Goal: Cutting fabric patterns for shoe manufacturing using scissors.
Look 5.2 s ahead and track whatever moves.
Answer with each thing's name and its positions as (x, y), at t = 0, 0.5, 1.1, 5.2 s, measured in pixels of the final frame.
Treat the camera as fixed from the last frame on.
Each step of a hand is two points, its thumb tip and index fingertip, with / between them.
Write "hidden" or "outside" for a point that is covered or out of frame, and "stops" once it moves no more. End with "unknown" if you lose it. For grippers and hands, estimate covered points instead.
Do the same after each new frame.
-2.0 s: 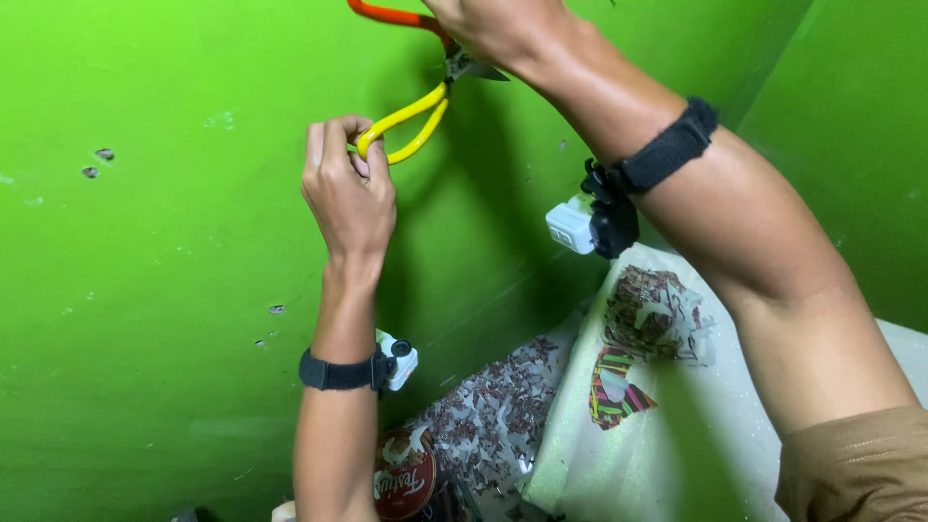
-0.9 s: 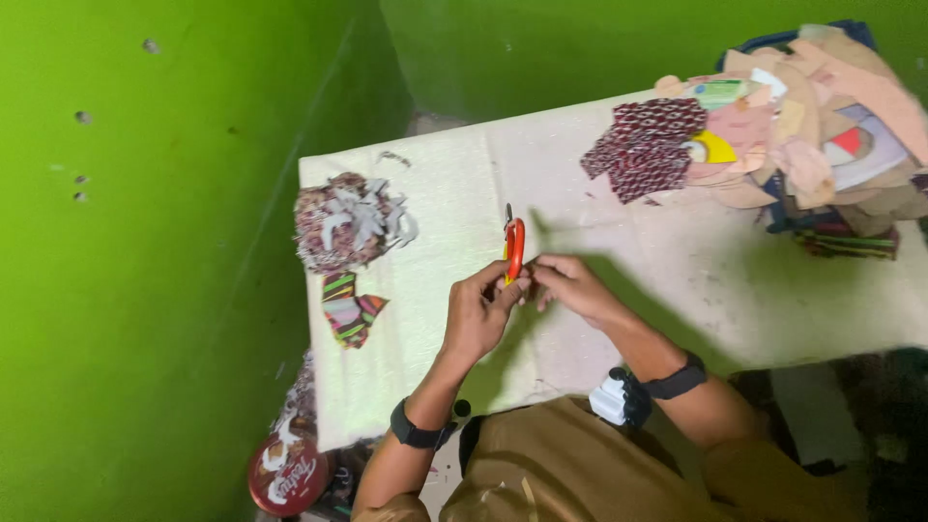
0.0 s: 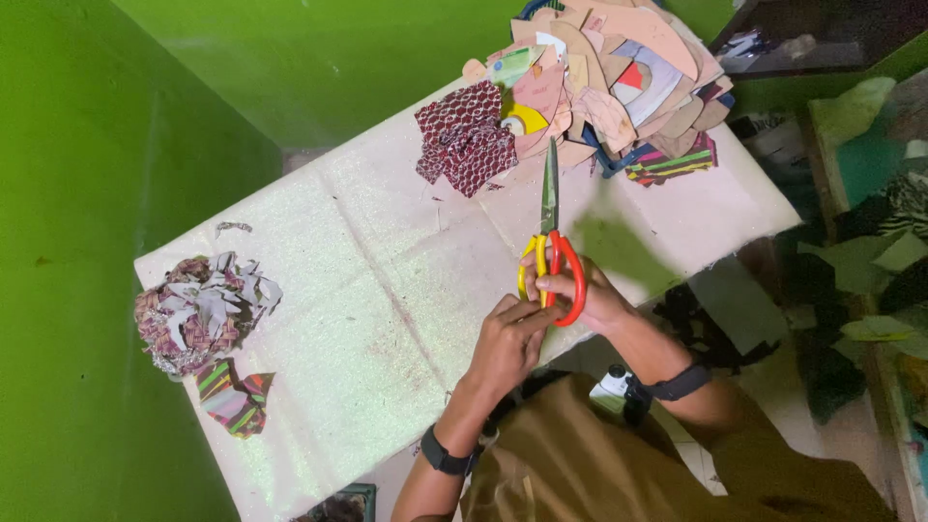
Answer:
scissors with red and yellow handles: (550, 239) (603, 327) (884, 440) outside
left hand: (542, 325)/(562, 307) (547, 417)/(570, 405) (746, 416)/(773, 415) outside
right hand: (545, 283)/(528, 261) (588, 375)/(578, 344) (843, 466)/(858, 438) outside

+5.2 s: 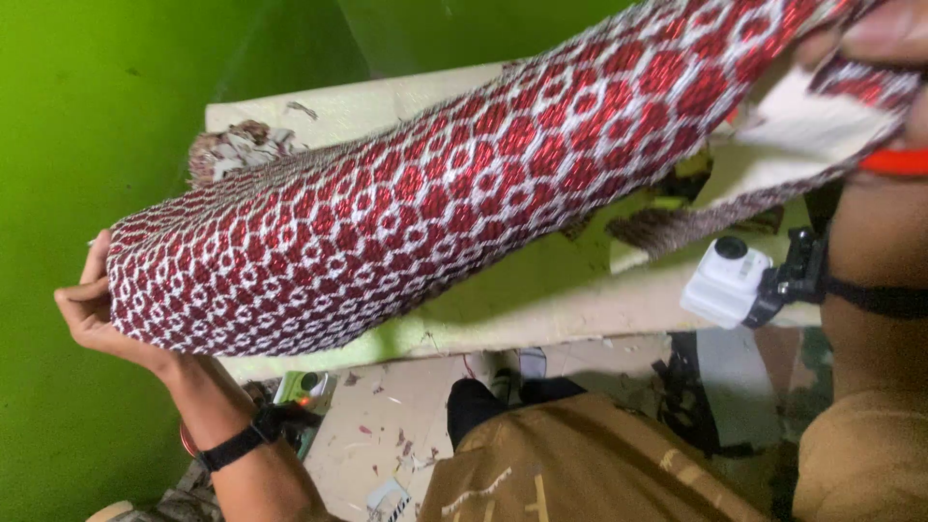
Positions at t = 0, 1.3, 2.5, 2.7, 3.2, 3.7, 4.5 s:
scissors with red and yellow handles: (892, 161) (529, 260) (524, 185) (479, 202) (425, 211) (428, 161) (445, 154)
large red and white patterned fabric sheet: (450, 196) (401, 238) (374, 247) (368, 251) (347, 254) (339, 215) (344, 233)
left hand: (88, 270)/(114, 284) (342, 329)/(329, 323) (277, 331)/(275, 321) (282, 326)/(281, 315) (280, 330)/(281, 322) (286, 303)/(279, 300) (273, 314)/(264, 318)
right hand: (922, 99)/(891, 95) (517, 268)/(538, 264) (514, 200)/(530, 194) (471, 217)/(488, 214) (410, 224)/(426, 224) (420, 179)/(435, 171) (441, 168)/(451, 156)

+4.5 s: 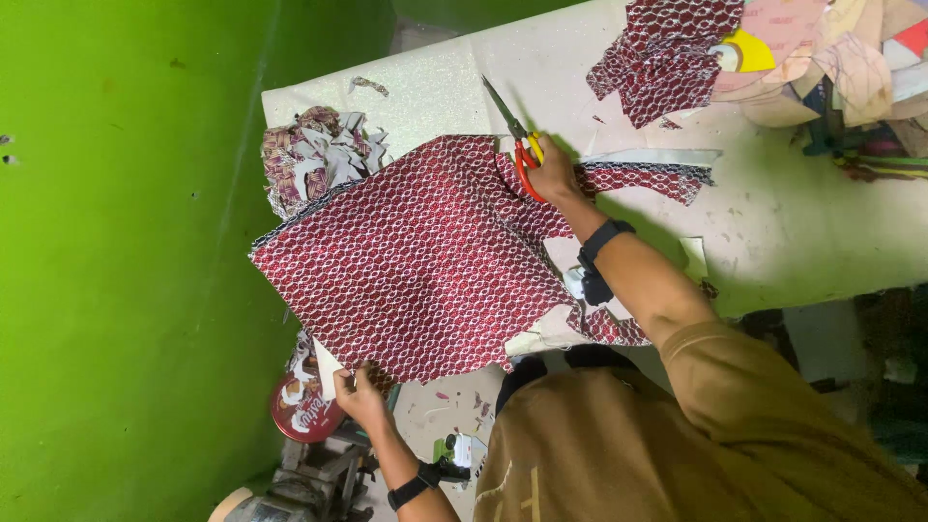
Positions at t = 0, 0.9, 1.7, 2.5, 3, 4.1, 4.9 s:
scissors with red and yellow handles: (522, 141) (580, 116) (693, 122) (656, 195) (716, 199) (718, 227) (715, 233)
large red and white patterned fabric sheet: (420, 261) (441, 256) (444, 259) (481, 267) (516, 265) (456, 253) (461, 254)
left hand: (363, 365)/(356, 373) (365, 348)/(358, 356) (370, 351)/(360, 359) (643, 283)/(639, 267) (659, 254)/(656, 244) (604, 226)/(580, 210) (597, 225)/(585, 218)
right hand: (519, 160)/(530, 141) (563, 145)/(575, 136) (656, 159)/(676, 155) (673, 213)/(685, 198) (749, 220)/(759, 202) (745, 255)/(765, 237) (873, 108)/(888, 111)

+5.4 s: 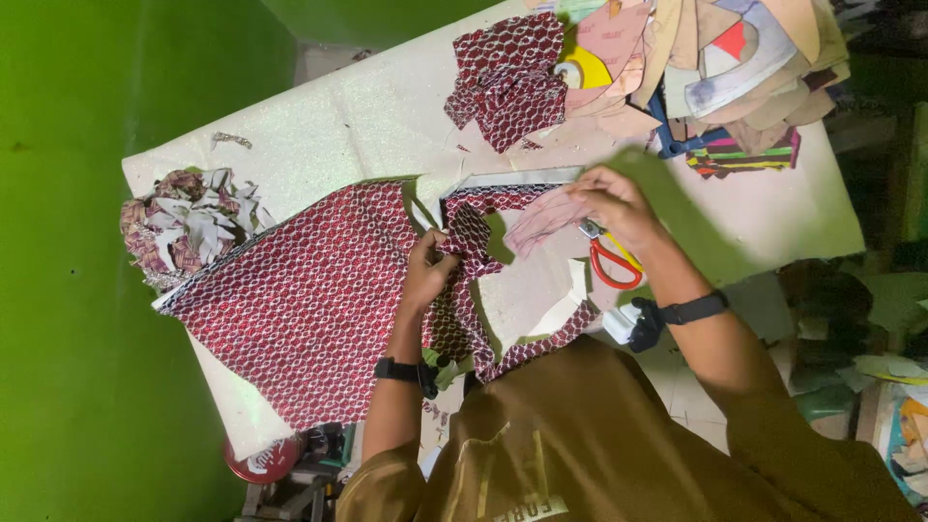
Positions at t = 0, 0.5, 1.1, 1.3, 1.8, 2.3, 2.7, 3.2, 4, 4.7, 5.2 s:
large red and white patterned fabric sheet: (312, 302) (311, 307) (303, 306) (297, 310) (295, 306) (298, 306) (298, 306) (290, 307) (297, 306) (283, 308) (290, 315)
pink cardboard pattern template: (548, 218) (473, 268) (475, 264) (476, 260) (475, 263) (476, 258) (477, 257) (488, 239) (501, 227) (490, 238) (459, 225)
left hand: (454, 261)/(449, 247) (442, 269)/(444, 257) (443, 257)/(450, 253) (453, 264)/(455, 252) (452, 264)/(459, 252) (446, 259)/(453, 245) (451, 259)/(457, 242) (445, 255)/(454, 229) (444, 236)/(456, 229) (457, 257)/(457, 233) (459, 253)/(462, 240)
right hand: (581, 196)/(581, 188) (496, 247)/(493, 244) (491, 252)/(488, 248) (490, 254)/(489, 246) (494, 261)/(497, 253) (505, 252)/(499, 241) (503, 251)/(500, 242) (517, 229)/(517, 224) (530, 213)/(530, 206) (512, 227)/(508, 223) (467, 213)/(464, 202)

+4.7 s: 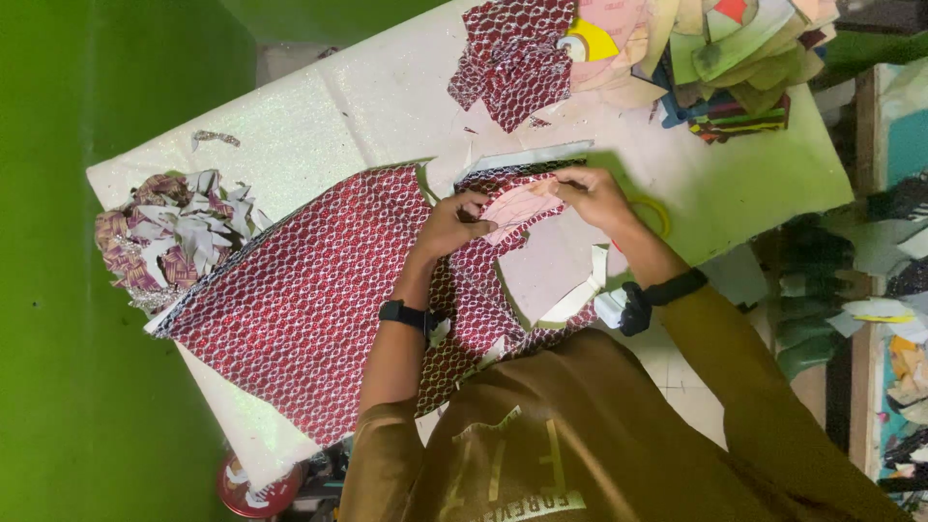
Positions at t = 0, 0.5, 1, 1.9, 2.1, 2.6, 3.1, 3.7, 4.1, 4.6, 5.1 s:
scissors with red and yellow handles: (642, 212) (642, 212) (642, 212) (681, 194) (695, 198) (584, 266) (486, 304) (465, 288) stops
large red and white patterned fabric sheet: (312, 297) (331, 300) (331, 280) (367, 291) (370, 302) (351, 298) (329, 305) (325, 300) (326, 305) stops
pink cardboard pattern template: (521, 204) (498, 191) (433, 159) (406, 186) (406, 200) (398, 205) (387, 219) (388, 232) (390, 238) (396, 235) (397, 240)
left hand: (493, 225)/(488, 201) (498, 220)/(497, 207) (455, 182)/(454, 185) (432, 192)/(432, 205) (429, 200)/(428, 206) (415, 200)/(415, 197) (406, 213)/(409, 214) (404, 223)/(408, 232) (409, 231)/(412, 234) (413, 230)/(417, 235) (417, 232)/(422, 237)
right hand: (551, 187)/(545, 185) (520, 169)/(516, 157) (603, 173)/(600, 170) (660, 233)/(674, 205) (679, 238)/(676, 222) (557, 283)/(539, 288) (479, 308)/(458, 318) (454, 294)/(439, 306) (451, 293)/(444, 307) (455, 298)/(451, 312) (455, 293)/(451, 304)

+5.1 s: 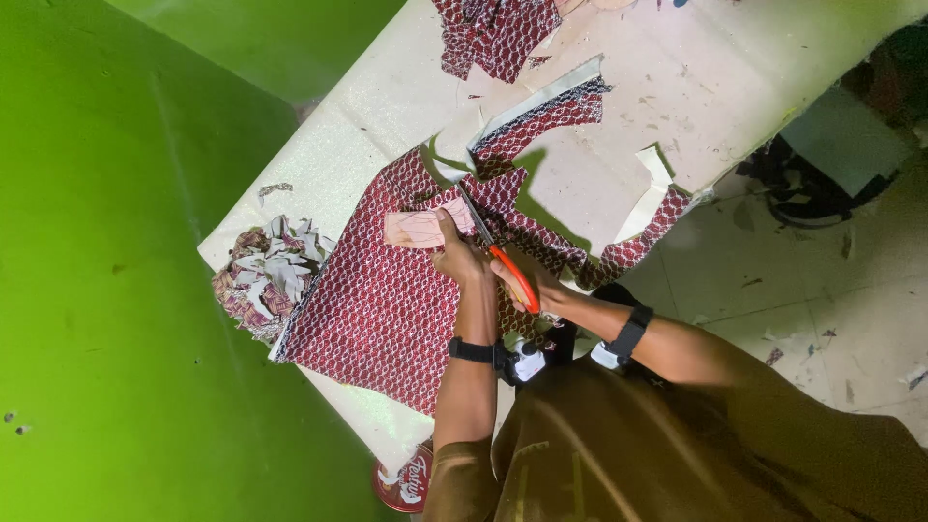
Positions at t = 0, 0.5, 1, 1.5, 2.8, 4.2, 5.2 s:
scissors with red and yellow handles: (492, 246) (491, 241) (493, 235) (499, 229) (648, 104) (684, 158) (673, 208)
large red and white patterned fabric sheet: (380, 304) (380, 301) (377, 300) (381, 295) (466, 250) (434, 283) (433, 283)
pink cardboard pattern template: (426, 226) (429, 223) (430, 221) (437, 214) (601, 136) (534, 168) (542, 180)
left hand: (442, 214)/(449, 218) (442, 214)/(448, 218) (445, 210)/(448, 213) (456, 207)/(456, 213) (615, 144)/(619, 147) (562, 178)/(516, 165) (569, 195)/(526, 173)
right hand: (494, 261)/(497, 274) (493, 255)/(498, 271) (494, 248)/(501, 265) (499, 242)/(508, 256) (655, 160)/(661, 125) (741, 178)/(664, 174) (725, 239)/(686, 237)

